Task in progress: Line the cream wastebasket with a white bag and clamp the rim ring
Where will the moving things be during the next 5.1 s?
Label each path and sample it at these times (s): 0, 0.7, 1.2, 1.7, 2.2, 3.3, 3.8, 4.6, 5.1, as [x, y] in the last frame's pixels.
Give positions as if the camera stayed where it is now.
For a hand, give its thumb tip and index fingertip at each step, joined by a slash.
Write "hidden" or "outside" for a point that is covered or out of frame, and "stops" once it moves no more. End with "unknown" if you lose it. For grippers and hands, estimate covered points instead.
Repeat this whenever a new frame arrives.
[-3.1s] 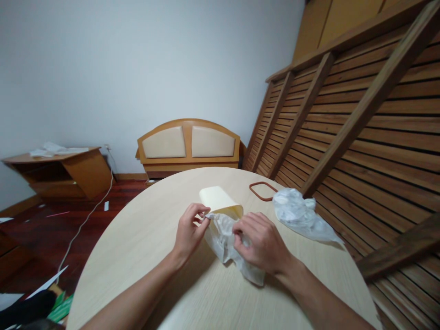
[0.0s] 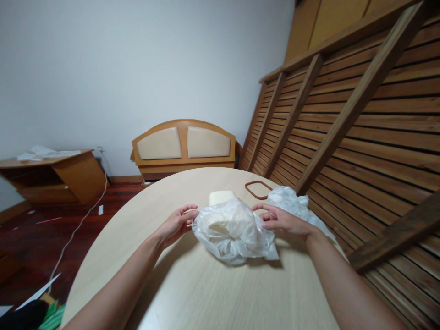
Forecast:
cream wastebasket: [223, 204] [225, 204] [221, 221] [216, 218] [219, 222] [216, 213] stops
white plastic bag: [234, 234] [235, 233] [222, 234] [219, 235] [226, 214] [225, 211] [221, 220] [221, 214] [211, 214]
left hand: [200, 213]/[196, 210] [212, 226]/[213, 220] [202, 208]/[200, 210] [196, 199]/[194, 204] [206, 209]/[199, 192] [193, 226]/[199, 229] [193, 213]/[192, 212] [197, 211]/[203, 203] [185, 203]/[190, 197]
right hand: [263, 224]/[251, 210] [250, 208]/[246, 209] [242, 226]/[240, 199] [236, 241]/[236, 198] [240, 215]/[243, 189] [223, 252]/[222, 255] [242, 230]/[236, 231] [251, 207]/[247, 214] [243, 233]/[236, 231]

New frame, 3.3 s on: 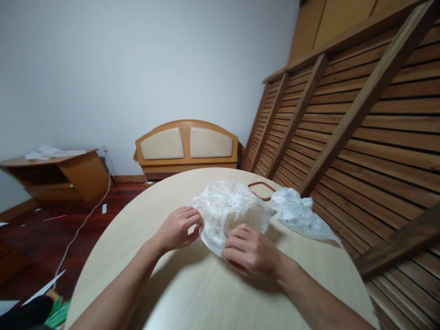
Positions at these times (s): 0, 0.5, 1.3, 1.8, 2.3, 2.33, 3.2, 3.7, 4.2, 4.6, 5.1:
white plastic bag: [228, 213] [224, 221] [224, 215] [214, 215] [211, 210] [211, 210] [213, 209] [213, 208] [212, 214] [212, 215] [214, 211]
left hand: [196, 226]/[201, 230] [196, 214]/[195, 213] [200, 211]/[207, 204] [188, 204]/[193, 197] [226, 246]/[225, 235] [231, 251]/[229, 236] [223, 244]/[225, 241] [225, 237]/[225, 243] [237, 257]/[233, 261] [239, 262]/[236, 266] [229, 247]/[240, 242]
right hand: [226, 253]/[225, 257] [245, 232]/[239, 233] [255, 209]/[250, 216] [246, 235]/[239, 232] [246, 235]/[244, 237] [246, 235]/[245, 236] [248, 230]/[243, 233] [249, 228]/[242, 230] [255, 229]/[249, 233] [248, 219]/[254, 221] [252, 208]/[257, 207]

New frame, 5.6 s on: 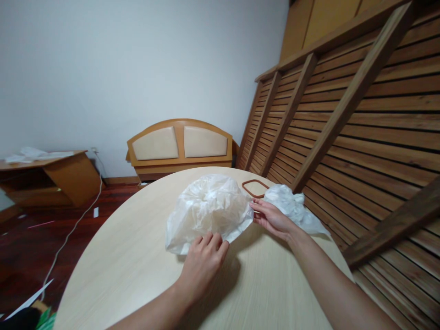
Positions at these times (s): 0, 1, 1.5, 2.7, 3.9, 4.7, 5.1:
cream wastebasket: [211, 213] [214, 215] [217, 217] [221, 225] [221, 228] [224, 221] [225, 223]
white plastic bag: [208, 211] [216, 218] [217, 217] [221, 228] [219, 235] [226, 227] [228, 232]
left hand: [217, 247]/[222, 249] [195, 213]/[201, 199] [203, 217]/[207, 212] [210, 224]/[203, 200] [217, 197]/[214, 181] [209, 202]/[207, 186] [202, 200]/[206, 200]
right hand: [247, 204]/[248, 202] [246, 208]/[242, 204] [232, 221]/[243, 189] [229, 241]/[245, 190] [226, 197]/[223, 192] [231, 188]/[225, 189] [229, 192]/[222, 195]

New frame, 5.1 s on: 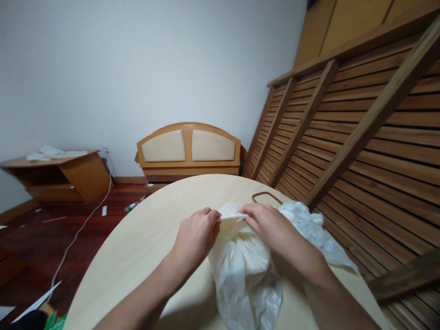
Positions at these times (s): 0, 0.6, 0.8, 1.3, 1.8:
right hand: [245, 217]/[237, 219] [243, 217]/[234, 204] [245, 216]/[236, 213] [242, 218]/[232, 210] [242, 216]/[232, 216]

